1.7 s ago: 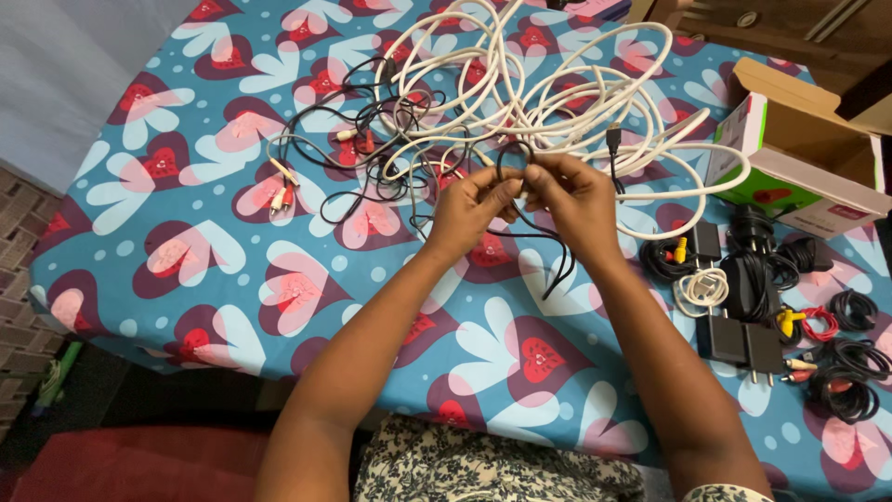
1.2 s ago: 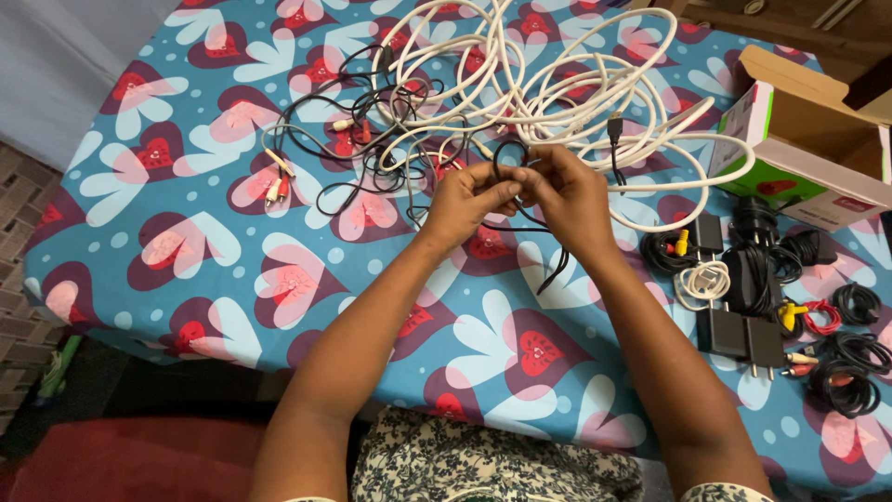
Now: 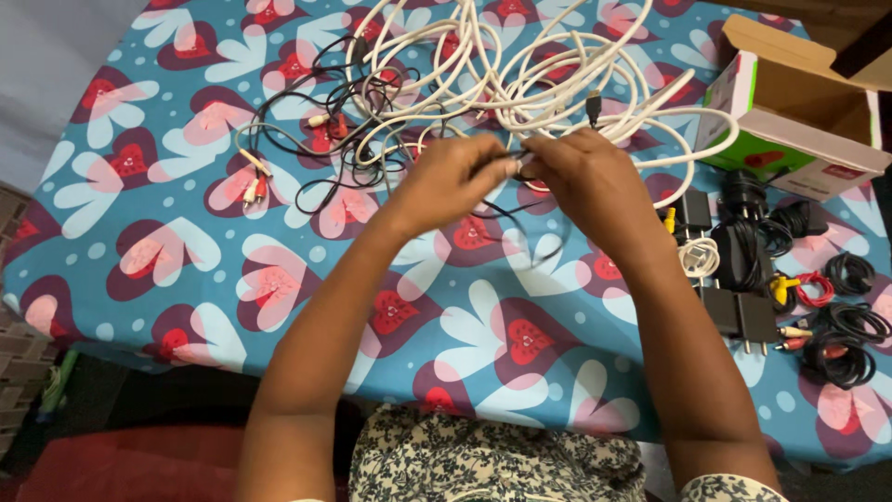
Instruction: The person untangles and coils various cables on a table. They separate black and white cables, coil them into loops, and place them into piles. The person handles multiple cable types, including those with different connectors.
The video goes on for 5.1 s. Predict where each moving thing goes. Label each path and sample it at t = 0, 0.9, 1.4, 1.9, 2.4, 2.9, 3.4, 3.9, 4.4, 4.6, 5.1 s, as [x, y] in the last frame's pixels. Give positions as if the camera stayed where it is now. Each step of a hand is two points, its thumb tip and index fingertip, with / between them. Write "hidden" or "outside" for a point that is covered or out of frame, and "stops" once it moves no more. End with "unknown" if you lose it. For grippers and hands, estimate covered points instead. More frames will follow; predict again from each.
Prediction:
black USB cable: [519, 166] [532, 145] [526, 162] [532, 145] [504, 155] [511, 152] [515, 151] [507, 153] [509, 151] [506, 151] [498, 178]
left hand: [507, 171]/[492, 174] [531, 158]/[533, 129] [506, 173]/[522, 150] [513, 160]/[534, 160] [484, 151]/[491, 168] [492, 153]/[504, 173] [516, 174]/[527, 154] [500, 158]/[502, 157] [511, 167]/[511, 148] [498, 151]/[507, 137] [511, 176]/[500, 136]
right hand: [530, 167]/[523, 137] [535, 143]/[530, 134] [552, 170]/[523, 140] [545, 142]/[546, 130] [514, 169]/[512, 131] [525, 155]/[531, 135] [530, 154]/[519, 150] [511, 165]/[531, 121] [528, 155]/[525, 148] [517, 163]/[512, 155] [513, 179]/[491, 147]

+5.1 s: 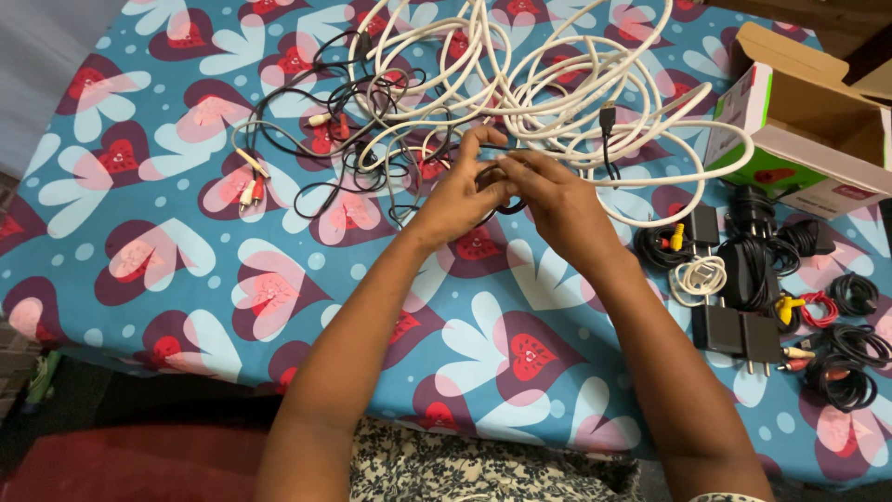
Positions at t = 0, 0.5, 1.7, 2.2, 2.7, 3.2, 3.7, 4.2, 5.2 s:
black USB cable: [503, 188] [527, 155] [507, 161] [497, 175] [500, 161] [508, 170] [526, 172] [498, 146] [501, 168]
left hand: [516, 186]/[506, 143] [526, 168]/[531, 163] [483, 146]/[498, 170] [483, 142]/[503, 153] [502, 156]/[507, 149] [482, 143]/[525, 178] [500, 156]/[524, 184] [463, 125]/[479, 151] [476, 132]/[491, 165]
right hand: [519, 191]/[500, 157] [549, 160]/[547, 141] [510, 179]/[500, 175] [509, 179]/[495, 179] [526, 168]/[516, 159] [540, 159]/[538, 170] [547, 158]/[542, 161] [500, 200]/[502, 196] [584, 152]/[580, 171]

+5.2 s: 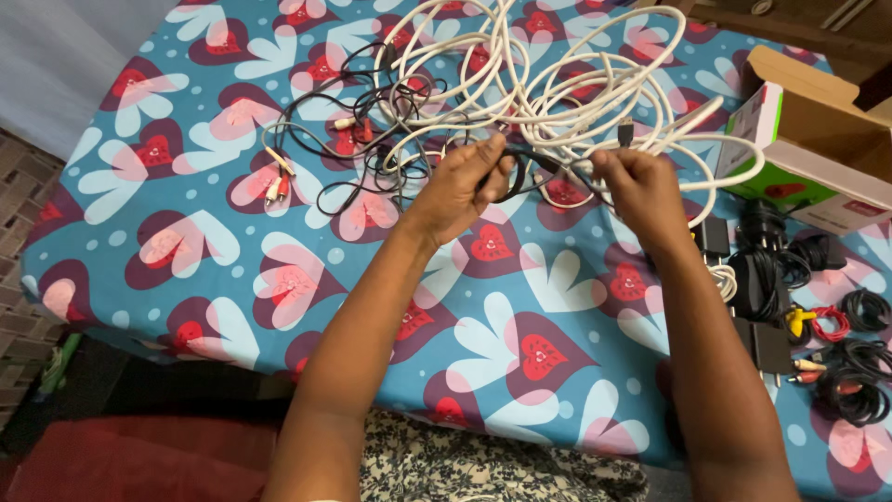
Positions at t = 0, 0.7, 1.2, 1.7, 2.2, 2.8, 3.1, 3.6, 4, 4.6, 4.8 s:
black USB cable: [516, 172] [500, 165] [487, 156] [496, 160] [522, 186] [510, 163] [493, 155] [438, 130] [333, 82] [497, 134] [506, 135]
left hand: [493, 136]/[506, 168] [500, 152]/[509, 159] [474, 139]/[495, 145] [470, 136]/[491, 154] [517, 171]/[523, 201] [503, 157]/[513, 165] [484, 143]/[511, 146] [412, 107]/[441, 102] [294, 90]/[314, 69] [475, 128]/[502, 139] [488, 136]/[513, 141]
right hand: [597, 158]/[594, 177] [517, 200]/[496, 190] [496, 223]/[488, 203] [549, 173]/[558, 163] [574, 144]/[598, 145] [529, 199]/[508, 205] [499, 210]/[490, 232] [499, 206]/[508, 227] [628, 138]/[609, 126] [560, 261]/[565, 256] [575, 201]/[583, 200]

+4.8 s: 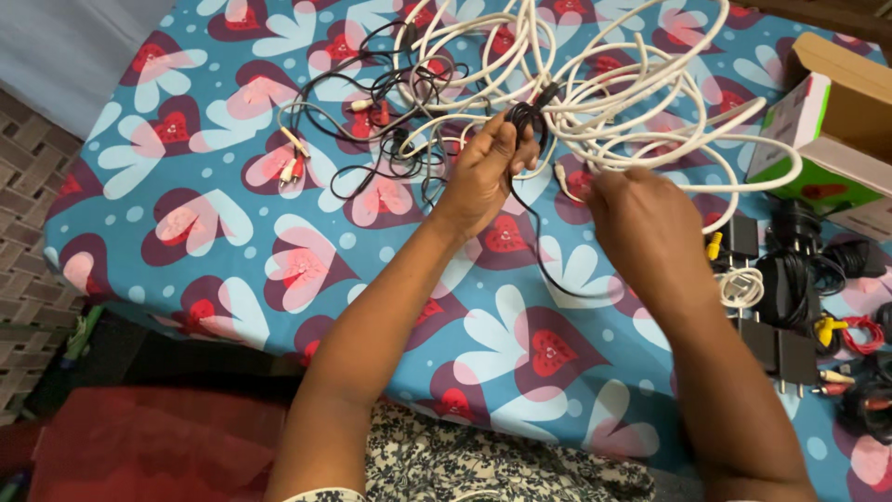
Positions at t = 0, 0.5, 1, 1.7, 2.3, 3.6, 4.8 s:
black USB cable: [525, 125] [523, 148] [564, 199] [536, 159] [499, 130] [534, 149] [556, 172]
left hand: [507, 126]/[532, 132] [496, 137]/[519, 149] [555, 183]/[553, 211] [521, 143]/[553, 155] [465, 113]/[493, 121] [516, 140]/[539, 138] [549, 158]/[550, 179]
right hand: [593, 196]/[601, 196] [544, 192]/[550, 207] [592, 159]/[605, 188] [533, 187]/[545, 193] [566, 198]/[569, 215] [521, 204]/[514, 169] [554, 183]/[552, 174]

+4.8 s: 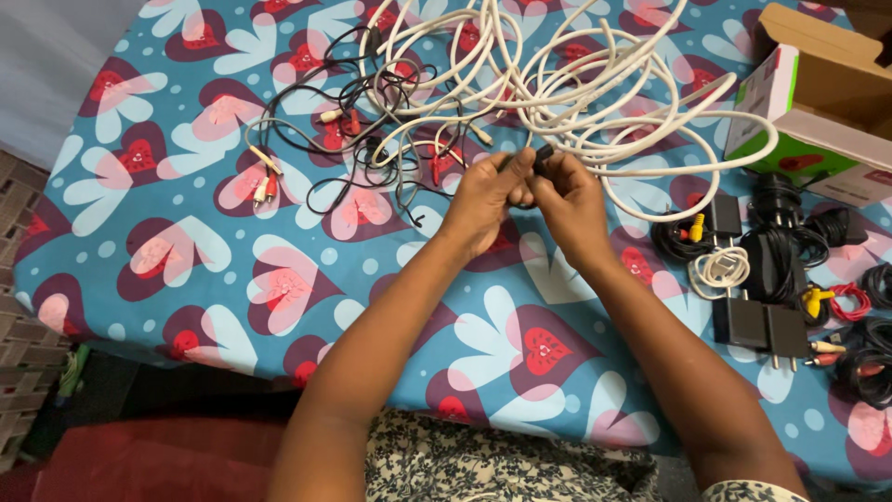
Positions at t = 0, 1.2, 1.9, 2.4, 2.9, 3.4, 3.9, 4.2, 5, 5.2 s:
black USB cable: [535, 167] [542, 175] [534, 181] [527, 181] [510, 171] [500, 155] [521, 165] [531, 173] [526, 173] [550, 157]
left hand: [527, 155]/[530, 174] [535, 170]/[528, 144] [528, 178]/[519, 166] [524, 167]/[519, 172] [507, 155]/[497, 159] [488, 134]/[479, 135] [509, 144]/[505, 135] [528, 161]/[519, 124] [512, 138]/[510, 132] [534, 158]/[531, 133]
right hand: [535, 178]/[532, 169] [546, 180]/[559, 135] [536, 194]/[535, 195] [537, 185]/[538, 168] [522, 198]/[521, 187] [503, 205]/[512, 202] [521, 193]/[518, 161] [519, 186]/[509, 181] [531, 177]/[553, 116] [550, 166]/[568, 120]

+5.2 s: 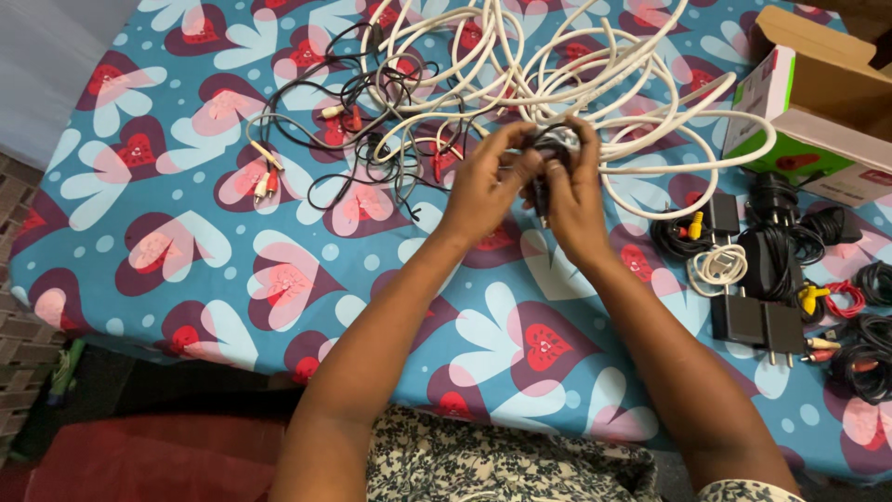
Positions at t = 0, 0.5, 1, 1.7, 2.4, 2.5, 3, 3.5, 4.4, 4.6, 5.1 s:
black USB cable: [551, 153] [557, 160] [525, 171] [532, 168] [525, 171] [524, 171] [505, 165] [490, 144] [507, 156] [519, 160] [522, 172]
left hand: [535, 154]/[532, 129] [471, 112]/[483, 115] [526, 157]/[515, 153] [538, 171]/[525, 135] [512, 144]/[506, 135] [510, 144]/[506, 133] [470, 126]/[478, 128] [451, 123]/[453, 117] [515, 145]/[508, 132] [523, 158]/[518, 132] [518, 166]/[515, 146]
right hand: [550, 162]/[568, 117] [561, 167]/[580, 124] [531, 171]/[532, 151] [543, 169]/[539, 155] [527, 172]/[526, 168] [525, 178]/[522, 173] [509, 178]/[515, 149] [491, 197]/[493, 185] [519, 176]/[517, 147] [526, 176]/[525, 149] [527, 177]/[531, 150]

